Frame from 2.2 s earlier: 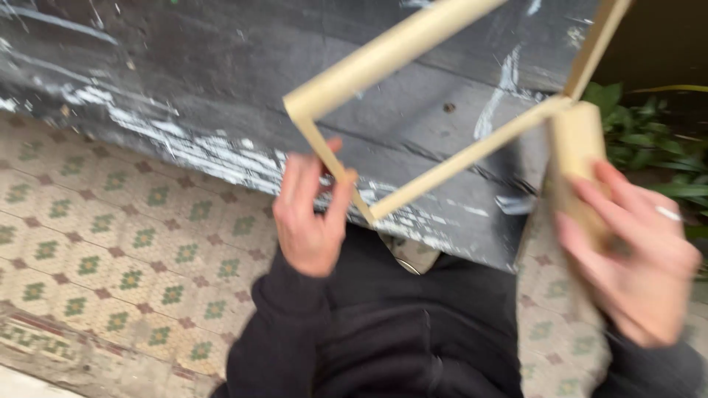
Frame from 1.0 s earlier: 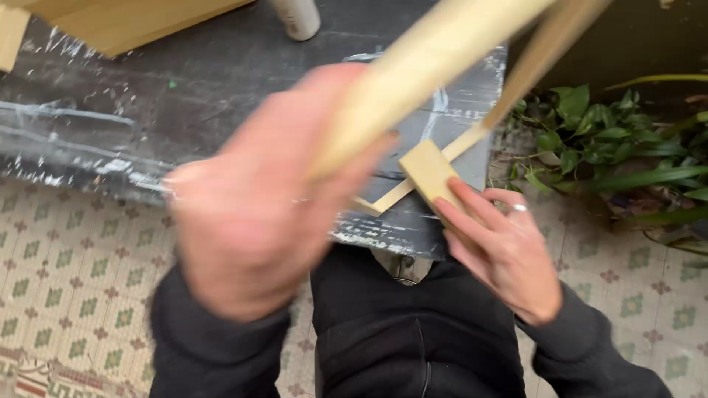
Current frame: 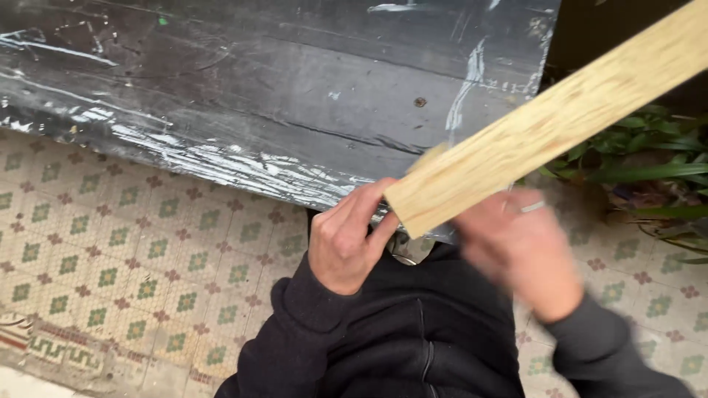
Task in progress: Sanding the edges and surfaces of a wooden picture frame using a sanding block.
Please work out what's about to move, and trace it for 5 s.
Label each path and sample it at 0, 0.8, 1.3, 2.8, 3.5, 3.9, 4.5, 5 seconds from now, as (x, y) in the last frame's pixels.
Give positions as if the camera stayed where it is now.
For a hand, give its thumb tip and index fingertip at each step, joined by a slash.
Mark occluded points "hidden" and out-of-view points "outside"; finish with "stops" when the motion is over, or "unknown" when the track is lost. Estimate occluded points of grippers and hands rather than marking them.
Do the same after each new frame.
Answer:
wooden picture frame: (542, 127) (509, 137) (468, 125) (364, 38) (301, 99) (300, 97) (298, 95) (288, 91)
sanding block: (431, 158) (445, 221) (444, 204) (506, 140) (528, 142) (485, 132) (487, 124) (491, 129)
left hand: (398, 210)/(388, 178) (391, 217)/(388, 196) (394, 211)/(392, 192) (401, 197)/(394, 179) (372, 162)/(368, 149) (371, 158)/(366, 144) (366, 158)/(361, 142) (363, 156)/(356, 143)
right hand: (473, 246)/(451, 209) (468, 267)/(442, 222) (461, 259)/(441, 215) (519, 209)/(512, 163) (549, 194)/(529, 155) (507, 199)/(494, 155) (504, 185)/(495, 148) (503, 178)/(494, 141)

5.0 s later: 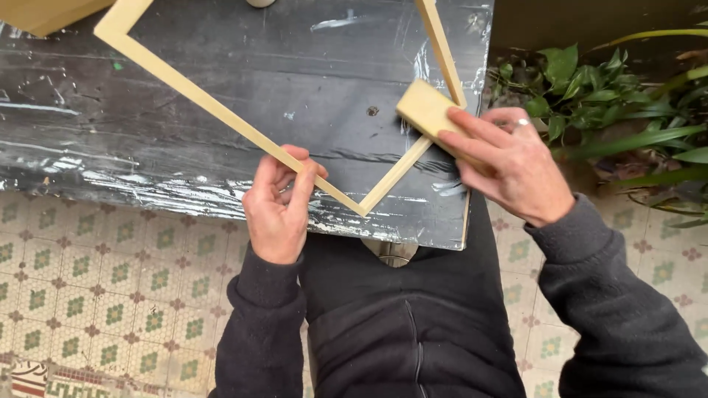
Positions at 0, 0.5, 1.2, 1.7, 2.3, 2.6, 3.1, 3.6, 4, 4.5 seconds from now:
wooden picture frame: (227, 118) (232, 110) (254, 110) (256, 118) (304, 85) (291, 58) (475, 110) (447, 132) (449, 135) (456, 120)
sanding block: (440, 122) (445, 147) (387, 189) (402, 182) (578, 219) (576, 218) (408, 205) (362, 177) (353, 182) (426, 126)
left hand: (312, 168)/(305, 156) (314, 167)/(307, 151) (318, 162)/(309, 144) (317, 164)/(307, 150) (365, 199)/(351, 173) (390, 204)/(383, 181) (366, 215)/(351, 161) (343, 231)/(326, 213) (341, 233)/(328, 213) (340, 227)/(324, 212)
right hand: (461, 167)/(444, 133) (477, 197)/(446, 173) (411, 244)/(386, 210) (419, 240)/(397, 203) (573, 257)/(579, 222) (575, 250)/(583, 211) (417, 243)/(393, 211) (397, 243)/(373, 211) (395, 250)/(369, 216) (441, 211)/(411, 186)

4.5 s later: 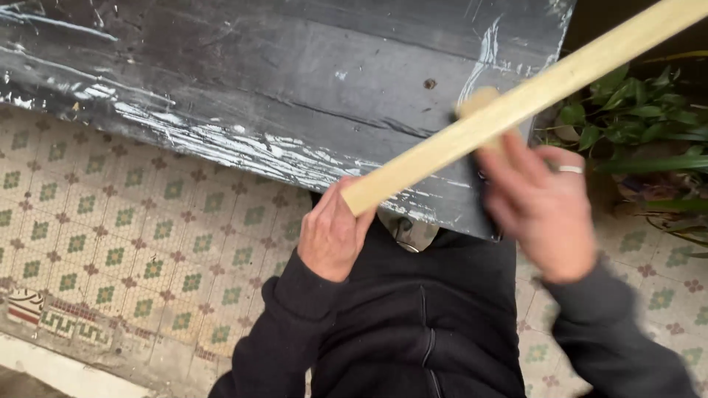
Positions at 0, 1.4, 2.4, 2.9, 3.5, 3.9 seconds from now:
wooden picture frame: (514, 105) (500, 110) (423, 34) (400, 18) (393, 14) (384, 24)
sanding block: (482, 106) (567, 96) (566, 108) (549, 113) (513, 145) (519, 108)
left hand: (369, 202)/(355, 183) (368, 209)/(357, 203) (365, 188)/(361, 178) (367, 179)/(364, 176) (365, 176)/(360, 170) (371, 175)/(360, 166)
right hand: (480, 199)/(454, 168) (560, 161)/(537, 124) (575, 170)/(567, 127) (575, 172)/(565, 131) (554, 178)/(545, 139) (515, 178)/(508, 152)

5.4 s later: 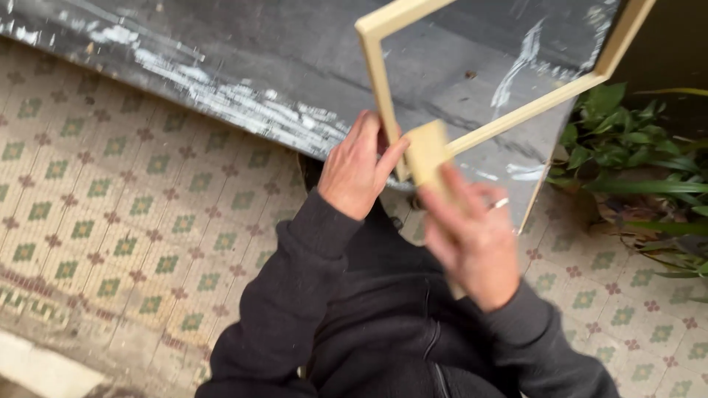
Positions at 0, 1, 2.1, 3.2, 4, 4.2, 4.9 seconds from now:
wooden picture frame: (415, 9) (434, 8) outside (589, 64) (593, 73) (585, 75) (581, 82)
sanding block: (434, 171) (493, 158) (631, 225) (446, 178) (428, 113) (459, 98) (428, 117)
left hand: (405, 142)/(383, 131) (397, 145)/(383, 137) (362, 99)/(335, 73) (412, 170)/(401, 135) (411, 166)/(405, 127) (410, 166)/(403, 127) (399, 171)/(397, 139)
right hand: (434, 227)/(428, 191) (488, 214)/(484, 176) (623, 252)/(647, 207) (445, 218)/(434, 171) (456, 207)/(444, 169) (470, 208)/(457, 168) (461, 208)/(450, 170)

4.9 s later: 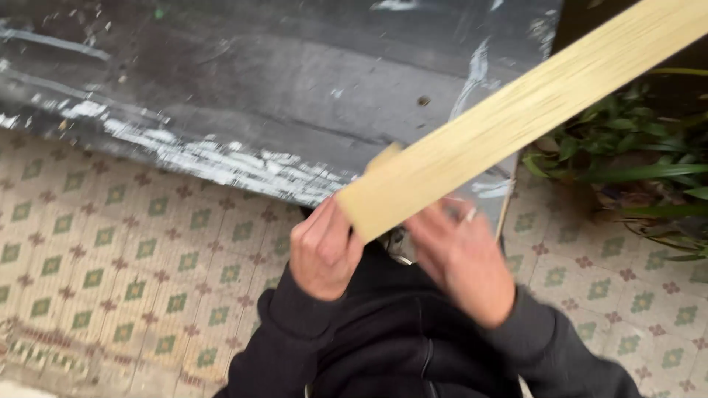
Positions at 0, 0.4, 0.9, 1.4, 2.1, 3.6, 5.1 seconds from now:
wooden picture frame: (520, 116) (495, 123) (462, 118) (455, 119) (293, 12) (260, 78) (300, 96)
sanding block: (387, 157) (465, 186) (442, 180) (470, 151) (479, 158) (464, 136) (403, 198)
left hand: (365, 215)/(356, 187) (350, 223)/(352, 209) (372, 211)/(355, 189) (372, 213)/(358, 194) (356, 183)/(348, 163) (347, 165)/(342, 153) (354, 165)/(339, 147)
right hand: (432, 240)/(414, 207) (488, 219)/(461, 169) (473, 227)/(457, 185) (485, 209)/(473, 166) (497, 212)/(482, 173) (491, 201)/(480, 163) (431, 251)/(409, 212)

